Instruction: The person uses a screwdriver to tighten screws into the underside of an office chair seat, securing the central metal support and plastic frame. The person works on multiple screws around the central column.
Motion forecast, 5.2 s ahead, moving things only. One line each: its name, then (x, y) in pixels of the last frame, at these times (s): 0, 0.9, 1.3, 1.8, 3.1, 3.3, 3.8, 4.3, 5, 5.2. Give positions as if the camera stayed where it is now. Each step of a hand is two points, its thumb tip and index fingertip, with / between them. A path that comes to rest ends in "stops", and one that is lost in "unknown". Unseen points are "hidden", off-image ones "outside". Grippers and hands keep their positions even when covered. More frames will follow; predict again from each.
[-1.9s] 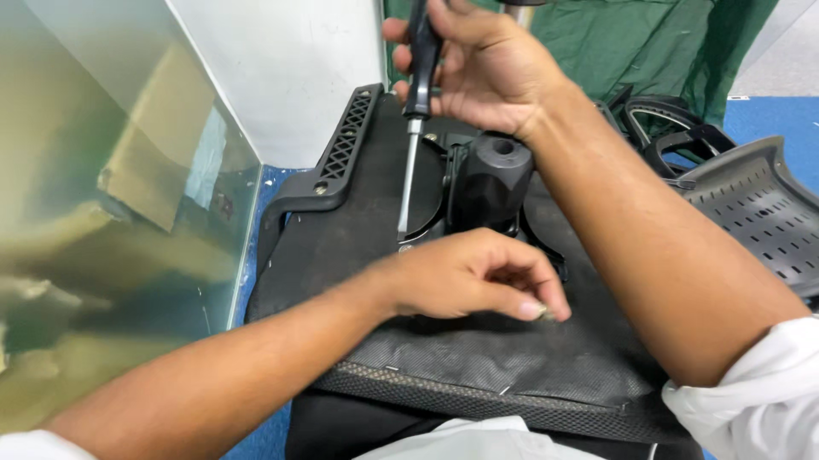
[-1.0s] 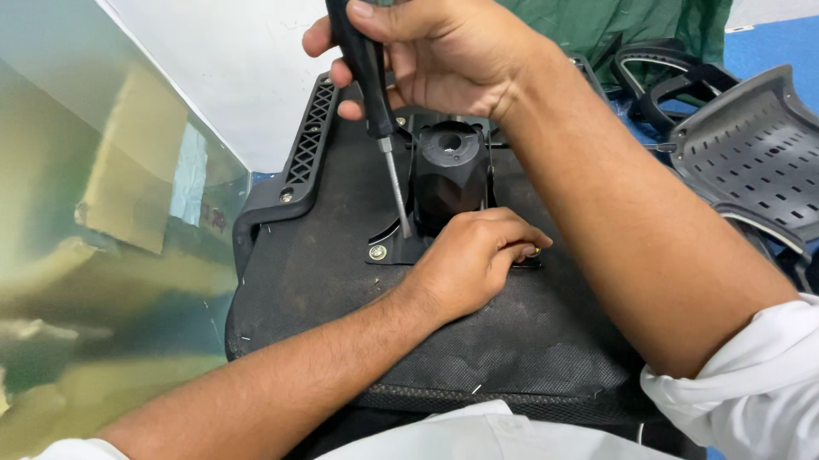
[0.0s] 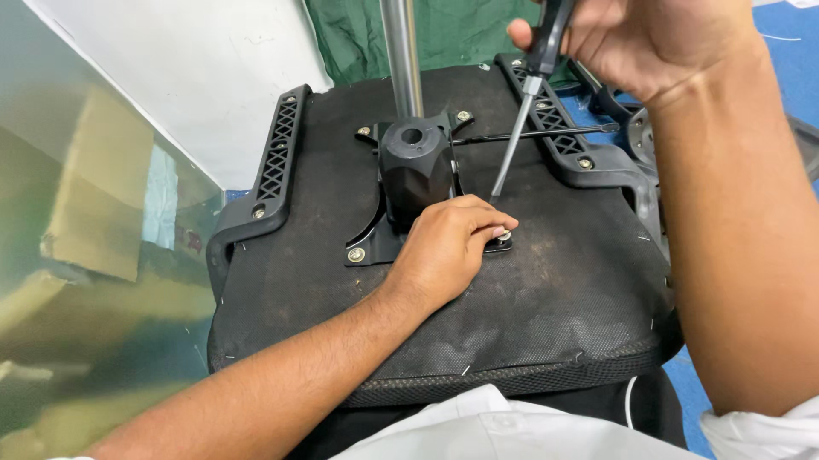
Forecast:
black-handled screwdriver: hidden (618, 127) (611, 136) (615, 140) (620, 140) (617, 144) (643, 164) (638, 170) (653, 181) (647, 174)
left hand: (499, 227)/(511, 224) (507, 240)/(502, 226) (508, 242)/(501, 231) (508, 242)/(501, 232) (517, 249)/(509, 235) (519, 248)/(510, 230) (510, 241)/(503, 233) (521, 249)/(515, 235) (515, 246)/(513, 236) (514, 243)/(512, 232)

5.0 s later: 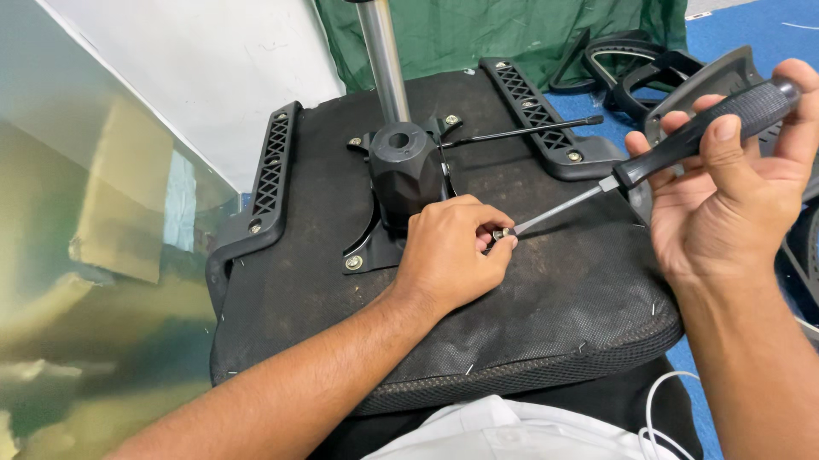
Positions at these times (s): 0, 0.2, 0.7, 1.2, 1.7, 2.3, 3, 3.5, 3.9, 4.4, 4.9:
black-handled screwdriver: (646, 165) (640, 158) (635, 153) (637, 159) (633, 153) (639, 155) (636, 153) (633, 152) (628, 151) (626, 148) (597, 133)
left hand: (509, 241)/(507, 230) (508, 237)/(506, 226) (507, 246)/(503, 218) (503, 252)/(505, 206) (513, 242)/(507, 231) (510, 238)/(510, 232) (518, 243)/(508, 237) (513, 239)/(506, 234) (512, 239)/(503, 235) (510, 242)/(502, 234) (514, 245)/(497, 239)
right hand: (716, 132)/(777, 96) (710, 131)/(774, 87) (701, 130)/(761, 81) (713, 122)/(710, 109) (720, 118)/(723, 88) (678, 145)/(774, 68) (678, 135)/(751, 71) (676, 132)/(740, 71) (660, 129)/(707, 74) (673, 120)/(714, 57) (657, 77)/(665, 41)

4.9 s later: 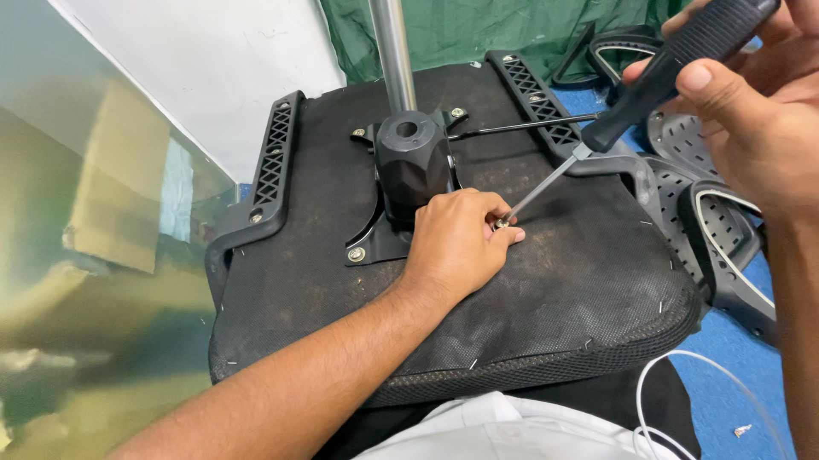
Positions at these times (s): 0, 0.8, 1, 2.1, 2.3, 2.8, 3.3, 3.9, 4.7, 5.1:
black-handled screwdriver: (616, 123) (623, 140) (623, 139) (587, 146) (590, 147) (562, 132) (493, 142) (593, 162) (565, 153) (493, 171)
small metal screw with washer: (502, 224) (508, 223) (508, 221) (468, 241) (467, 241) (529, 304) (536, 303) (540, 304) stops
left hand: (522, 236)/(506, 229) (517, 234)/(517, 216) (517, 234)/(518, 212) (482, 243)/(472, 245) (487, 246)/(476, 248) (536, 324)/(534, 313) (541, 322)/(540, 314) (548, 317)/(549, 312) stops
right hand: (683, 64)/(693, 27) (690, 98)/(698, 57) (681, 88)/(687, 48) (649, 107)/(680, 55) (651, 105)/(674, 62) outside/(601, 68) (515, 13)/(497, 49) (680, 64)/(652, 92) (679, 25)/(624, 79) (535, 42)/(507, 87)

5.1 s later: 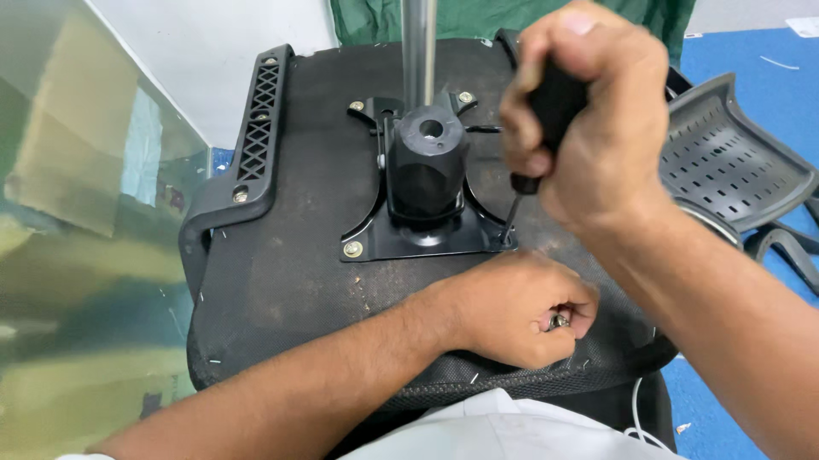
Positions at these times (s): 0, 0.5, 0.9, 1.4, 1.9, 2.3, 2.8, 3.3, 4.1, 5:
black-handled screwdriver: (529, 176) (572, 169) (519, 193) (513, 185) (583, 124) (661, 109) (626, 144) (632, 152) (632, 154) (633, 137)
small metal screw with washer: (559, 321) (555, 317) (560, 322) (556, 315) (556, 310) (535, 271) (512, 230) (508, 227) hidden (513, 232)
left hand: (562, 336)/(565, 331) (559, 337)/(562, 329) (564, 339)/(567, 334) (558, 331)/(564, 328) (559, 324)/(570, 315) (508, 224)/(519, 209) (509, 222)/(516, 215) (510, 236)/(509, 222) (521, 242)/(517, 234) (517, 240)/(506, 234)
right hand: (606, 31)/(556, 80) (718, 48)/(655, 88) (562, 64)/(535, 104) (557, 38)/(525, 94) outside/(655, 37) outside/(773, 24) (802, 29)/(726, 75) (786, 75)/(729, 96) (792, 78)/(729, 106) outside/(738, 56)

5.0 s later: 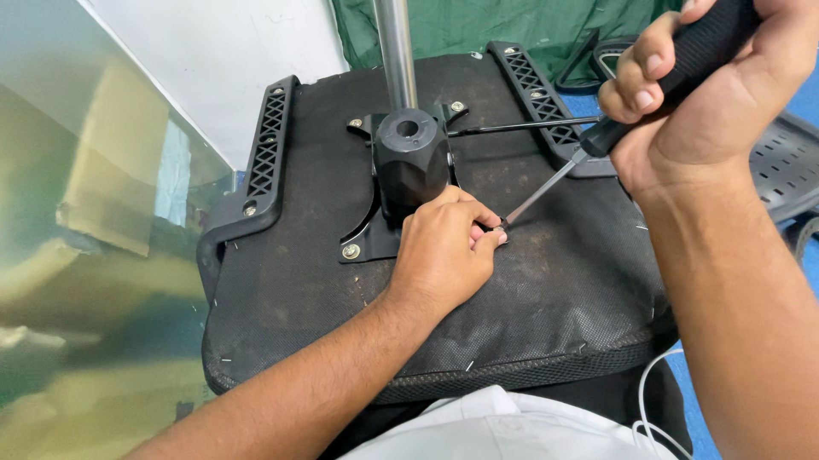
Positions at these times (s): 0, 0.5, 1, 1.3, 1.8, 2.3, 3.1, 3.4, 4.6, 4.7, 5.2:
black-handled screwdriver: (605, 134) (591, 140) (587, 137) (586, 138) (577, 131) (580, 129) (565, 127) (556, 127) (515, 125) (516, 127) (524, 117)
right hand: (778, 1)/(693, 52) outside/(667, 47) outside/(659, 47) outside/(658, 37) (715, 14)/(643, 40) (643, 44)/outside (613, 73)/outside (581, 75)/outside (525, 78)/outside (540, 83)/outside (553, 72)/outside

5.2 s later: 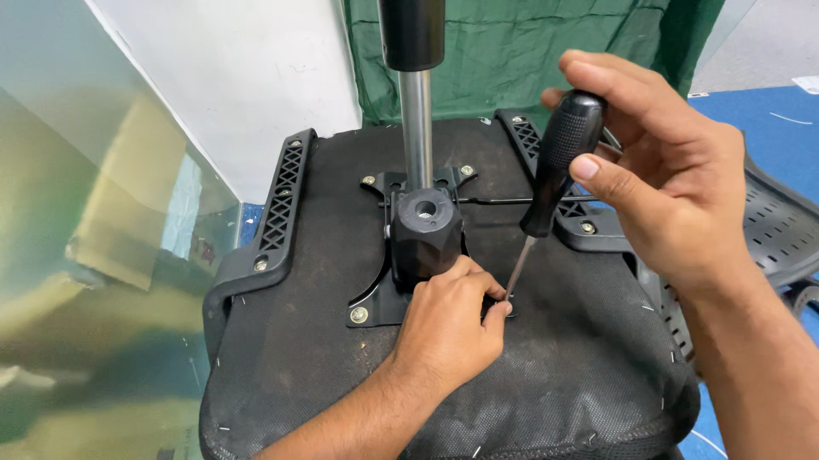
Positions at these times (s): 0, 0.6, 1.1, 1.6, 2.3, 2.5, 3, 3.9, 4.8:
black-handled screwdriver: (543, 210) (558, 216) (556, 220) (556, 218) (546, 218) (550, 215) (554, 208) (539, 211) (539, 215)
right hand: (571, 172)/(586, 83) (590, 164)/(604, 87) (595, 168)/(604, 89) (601, 164)/(603, 80) (574, 176)/(575, 82) (555, 166)/(573, 82) (552, 155)/(578, 76) (573, 141)/(560, 70) (533, 155)/(552, 79)

